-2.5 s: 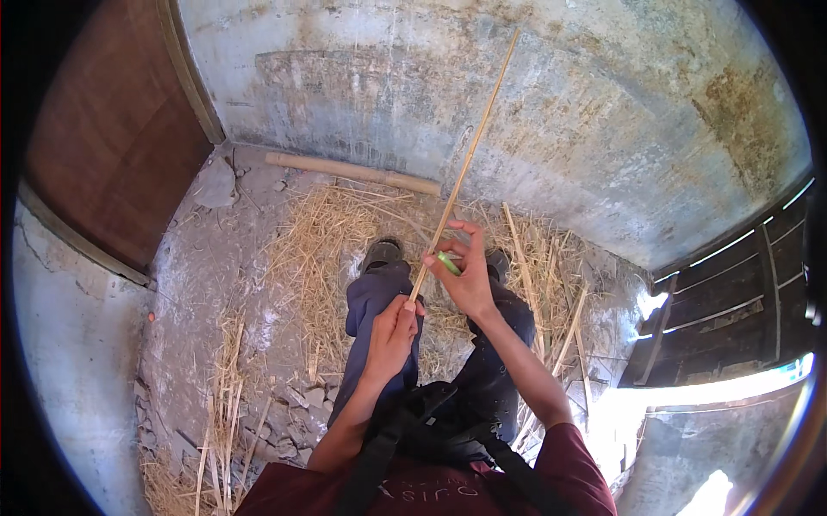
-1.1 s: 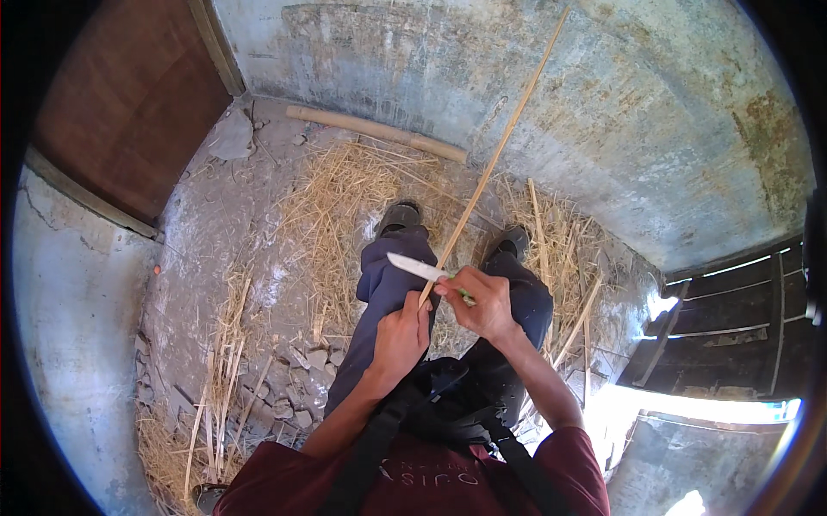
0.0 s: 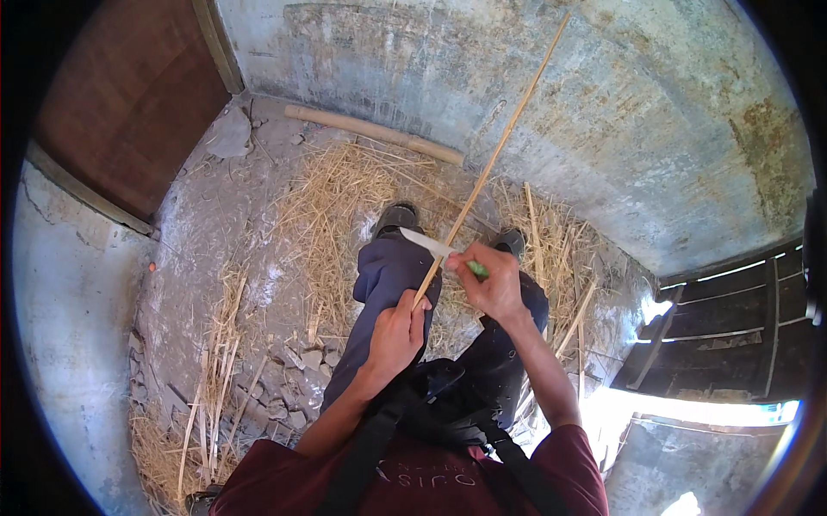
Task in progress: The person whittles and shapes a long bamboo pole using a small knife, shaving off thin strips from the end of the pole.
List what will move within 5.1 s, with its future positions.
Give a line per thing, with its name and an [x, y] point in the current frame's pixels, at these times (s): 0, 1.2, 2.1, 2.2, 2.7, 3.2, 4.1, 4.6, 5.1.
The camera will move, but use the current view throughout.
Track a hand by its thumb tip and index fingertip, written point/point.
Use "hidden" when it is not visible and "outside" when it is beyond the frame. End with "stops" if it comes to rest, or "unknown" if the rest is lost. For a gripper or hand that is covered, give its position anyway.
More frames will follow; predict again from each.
long thin bamboo strip: [492, 161] [496, 156] [492, 150] [493, 150] [495, 151] [496, 149] [495, 149] [495, 141] [488, 140]
small knife with green handle: [446, 252] [485, 199] [455, 233] [459, 227] [454, 231] [459, 222] [479, 191] [500, 156] [489, 159]
left hand: [419, 303]/[422, 304] [422, 303]/[425, 304] [413, 291]/[416, 308] [413, 290]/[415, 307] [414, 291]/[413, 307] [415, 290]/[413, 306] [414, 288]/[411, 308] [410, 289]/[409, 304] [404, 289]/[405, 305]
right hand: [452, 264]/[460, 263] [492, 214]/[494, 213] [464, 241]/[469, 241] [465, 238]/[469, 238] [456, 247]/[462, 245] [462, 234]/[469, 234] [482, 208]/[485, 209] [504, 167]/[507, 169] [497, 167]/[505, 170]

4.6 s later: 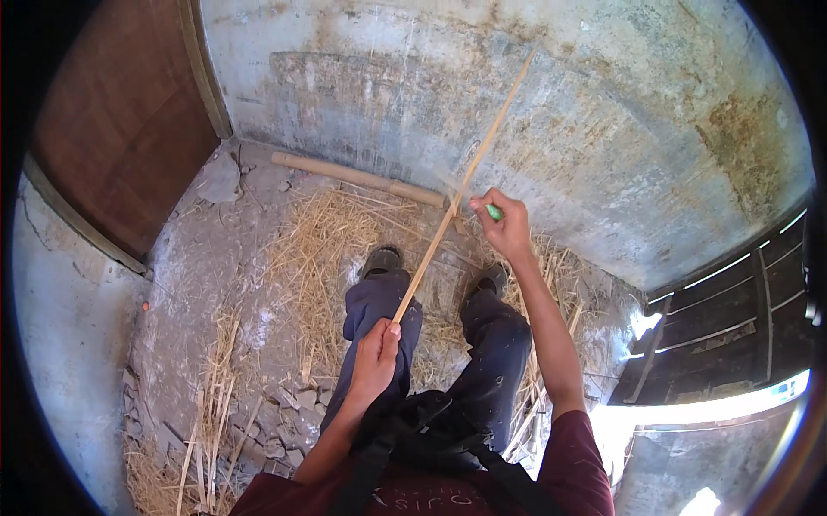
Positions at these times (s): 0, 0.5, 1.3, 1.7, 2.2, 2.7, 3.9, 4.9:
long thin bamboo strip: [465, 183] [458, 183] [464, 180] [461, 189] [464, 185] [467, 187] [461, 202] [461, 197]
small knife with green handle: [470, 196] [460, 200] [475, 172] [485, 219] [501, 145] [558, 158] [410, 320] [435, 268]
right hand: [475, 206]/[478, 208] [468, 207]/[476, 209] [476, 175]/[484, 177] [478, 216]/[490, 206] [498, 157]/[507, 140] [543, 153]/[554, 135] [416, 332]/[425, 322] [440, 275]/[449, 273]

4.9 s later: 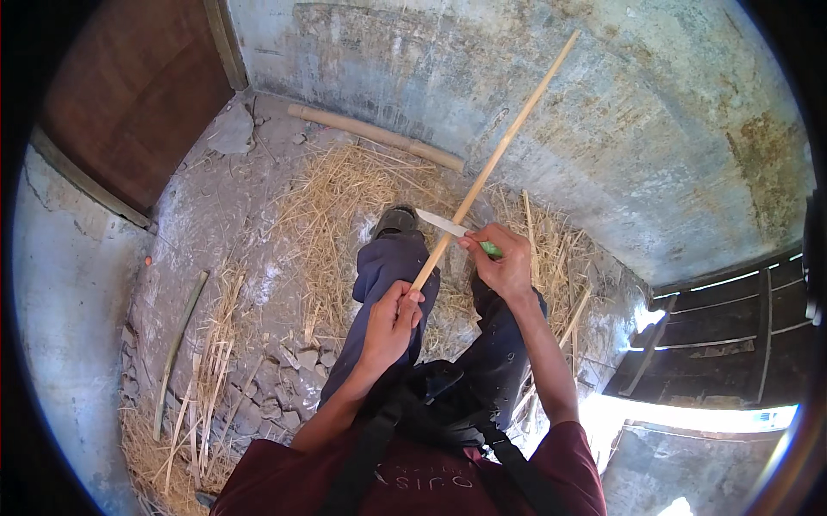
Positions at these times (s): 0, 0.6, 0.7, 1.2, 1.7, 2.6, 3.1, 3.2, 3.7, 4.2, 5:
long thin bamboo strip: [494, 161] [497, 159] [491, 159] [492, 165] [490, 167] [490, 172] [491, 171] [495, 172] [497, 171] [497, 160] [551, 161]
small knife with green handle: [460, 232] [532, 185] [494, 197] [448, 260] [455, 243] [442, 256] [469, 221] [501, 189] [500, 179] [482, 190] [528, 195]
left hand: [414, 293]/[418, 303] [415, 292]/[418, 303] [414, 293]/[416, 304] [417, 297]/[417, 305] [418, 298]/[417, 303] [421, 299]/[418, 303] [421, 299]/[417, 305] [422, 300]/[419, 304] [422, 301]/[418, 303] [421, 300]/[416, 303] [417, 313]/[419, 319]
right hand: [464, 241]/[474, 239] [523, 185]/[526, 186] [499, 208]/[503, 205] [453, 274]/[458, 268] [462, 259]/[465, 256] [461, 262]/[463, 259] [486, 231]/[484, 228] [503, 208]/[502, 204] [506, 196]/[506, 193] [499, 189]/[503, 186] [500, 210]/[495, 190]

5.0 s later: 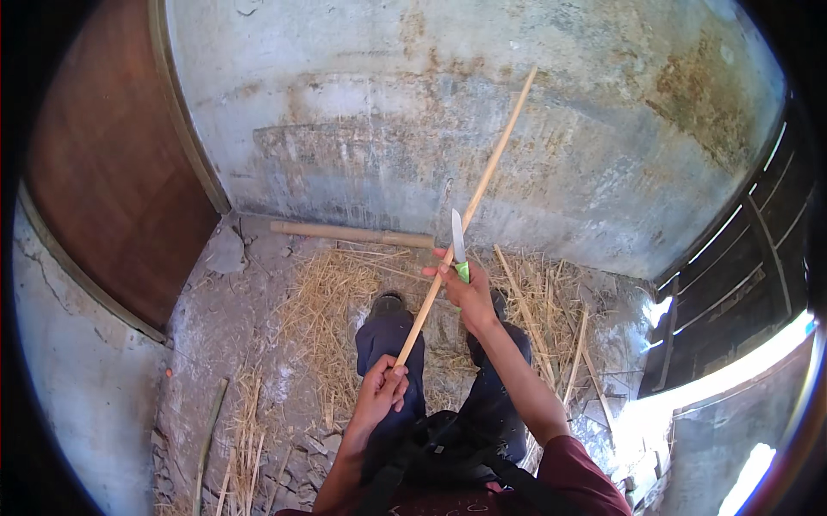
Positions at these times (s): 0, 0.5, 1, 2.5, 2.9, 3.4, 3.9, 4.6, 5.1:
long thin bamboo strip: [469, 213] [526, 219] [581, 283] [559, 320] [557, 340] [497, 340] [473, 384] [475, 406] [471, 407]
small knife with green handle: [460, 248] [476, 323] [587, 319] [473, 413] [479, 415] [538, 396] [454, 451] [501, 386] [482, 420]
left hand: [399, 369]/[404, 374] [440, 388]/[437, 367] [448, 421]/[453, 415] [472, 433]/[471, 428] [474, 439]/[473, 433] [426, 439]/[425, 456] [416, 470]/[425, 480] [433, 482]/[433, 487] [438, 477]/[440, 478]
right hand: [438, 267]/[433, 253] [449, 338]/[446, 306] [550, 336]/[554, 304] [478, 429]/[485, 423] [485, 425]/[492, 427] [536, 414]/[548, 410] [455, 466]/[472, 451] [484, 410]/[477, 385] [493, 442]/[502, 426]

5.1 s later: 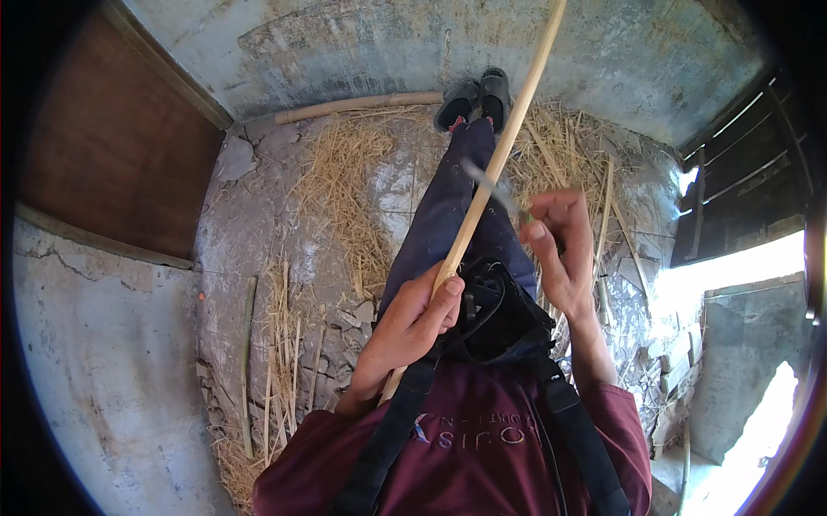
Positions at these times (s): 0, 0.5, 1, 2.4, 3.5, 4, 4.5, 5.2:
long thin bamboo strip: [487, 184] [486, 192] [491, 193] [489, 187] [492, 191] [496, 183] [508, 192] [479, 197]
small knife with green handle: [501, 196] [455, 279] [470, 246] [496, 230] [450, 285] [499, 217] [487, 257] [496, 199]
left hand: [459, 280]/[464, 291] [456, 291]/[467, 299] [458, 294]/[454, 304] [447, 295]/[450, 311] [455, 304]/[454, 287] [454, 306]/[448, 301] [447, 301]/[452, 329] [443, 270]/[448, 299]
right hand: [519, 224]/[527, 205] [467, 301]/[483, 286] [485, 267]/[496, 265] [502, 249]/[517, 246] [461, 302]/[484, 299] [500, 237]/[520, 243] [485, 282]/[513, 243] [480, 232]/[500, 181]

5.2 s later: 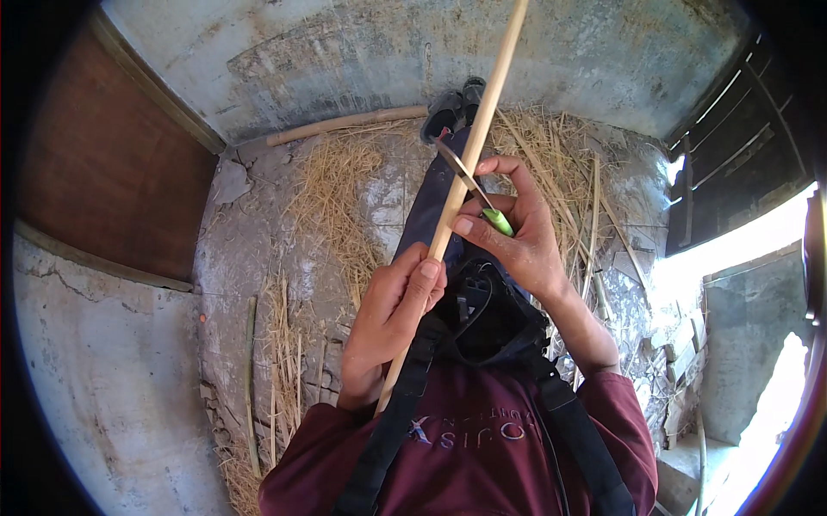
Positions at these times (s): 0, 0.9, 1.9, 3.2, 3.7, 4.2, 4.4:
long thin bamboo strip: [459, 190] [361, 193] [365, 194] [443, 208] [473, 199] stops
small knife with green handle: [476, 190] [465, 241] [528, 266] [564, 209] [474, 218] [456, 258] [465, 226]
left hand: [430, 259]/[437, 289] [348, 249]/[369, 279] [354, 240]/[372, 272] [434, 290]/[437, 287] [452, 297]/[455, 280] [463, 311]/[455, 297] [464, 308]/[466, 291]
right hand: [463, 222]/[479, 173] [468, 255]/[469, 256] [531, 275]/[539, 270] [568, 222]/[571, 183] [484, 238]/[493, 201] [476, 271]/[484, 256] [480, 245]/[489, 230]

